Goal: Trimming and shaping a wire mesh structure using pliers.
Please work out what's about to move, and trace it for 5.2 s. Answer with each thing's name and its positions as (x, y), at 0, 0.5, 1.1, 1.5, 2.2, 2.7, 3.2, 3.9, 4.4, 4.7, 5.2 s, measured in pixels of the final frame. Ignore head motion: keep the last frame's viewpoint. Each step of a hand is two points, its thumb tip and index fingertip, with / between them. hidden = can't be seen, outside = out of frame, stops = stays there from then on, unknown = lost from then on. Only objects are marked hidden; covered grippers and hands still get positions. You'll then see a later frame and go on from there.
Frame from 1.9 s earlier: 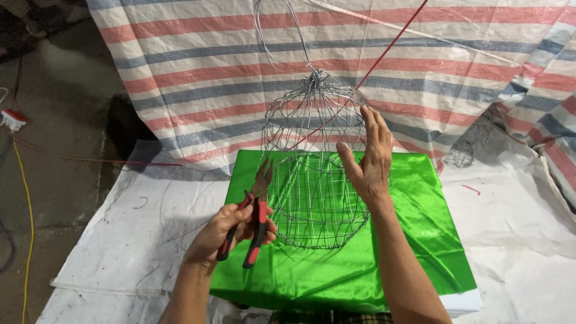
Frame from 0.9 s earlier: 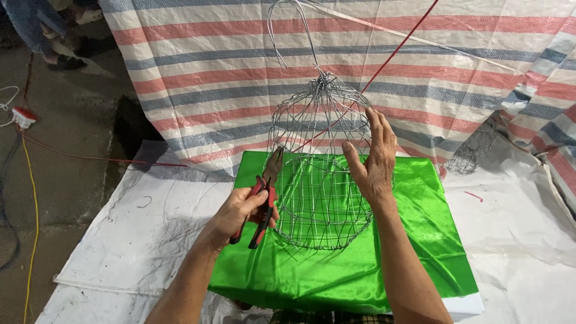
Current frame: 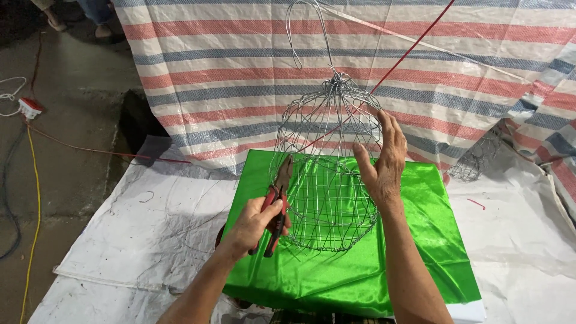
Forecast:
red and black pliers: (279, 191) (272, 197) (280, 193) (279, 191) (257, 185) (263, 191) (275, 193) (279, 194) (280, 198) (272, 182) (274, 177)
left hand: (282, 202)/(287, 213) (272, 207)/(285, 213) (276, 202)/(291, 210) (278, 201)/(286, 214) (248, 190)/(259, 203) (256, 198)/(271, 206) (273, 201)/(289, 205) (279, 204)/(293, 208) (276, 211)/(293, 214) (273, 195)/(277, 205) (279, 191)/(272, 209)

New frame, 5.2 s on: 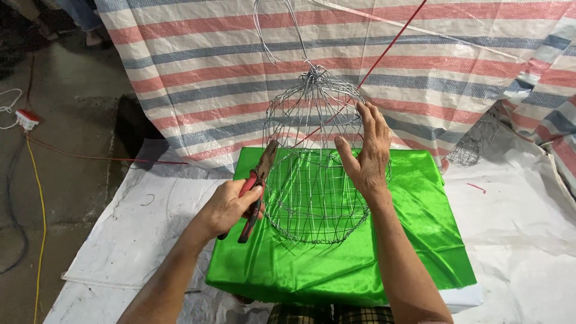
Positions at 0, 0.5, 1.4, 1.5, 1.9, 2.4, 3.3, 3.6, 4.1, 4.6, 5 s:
left hand: (265, 190)/(259, 209) (263, 186)/(256, 205) (272, 189)/(271, 201) (274, 194)/(272, 199) (269, 187)/(274, 186) (270, 187)/(277, 185) (265, 188)/(274, 193) (266, 197)/(274, 197) (252, 197)/(261, 204) (246, 190)/(248, 204) (247, 191)/(260, 203)

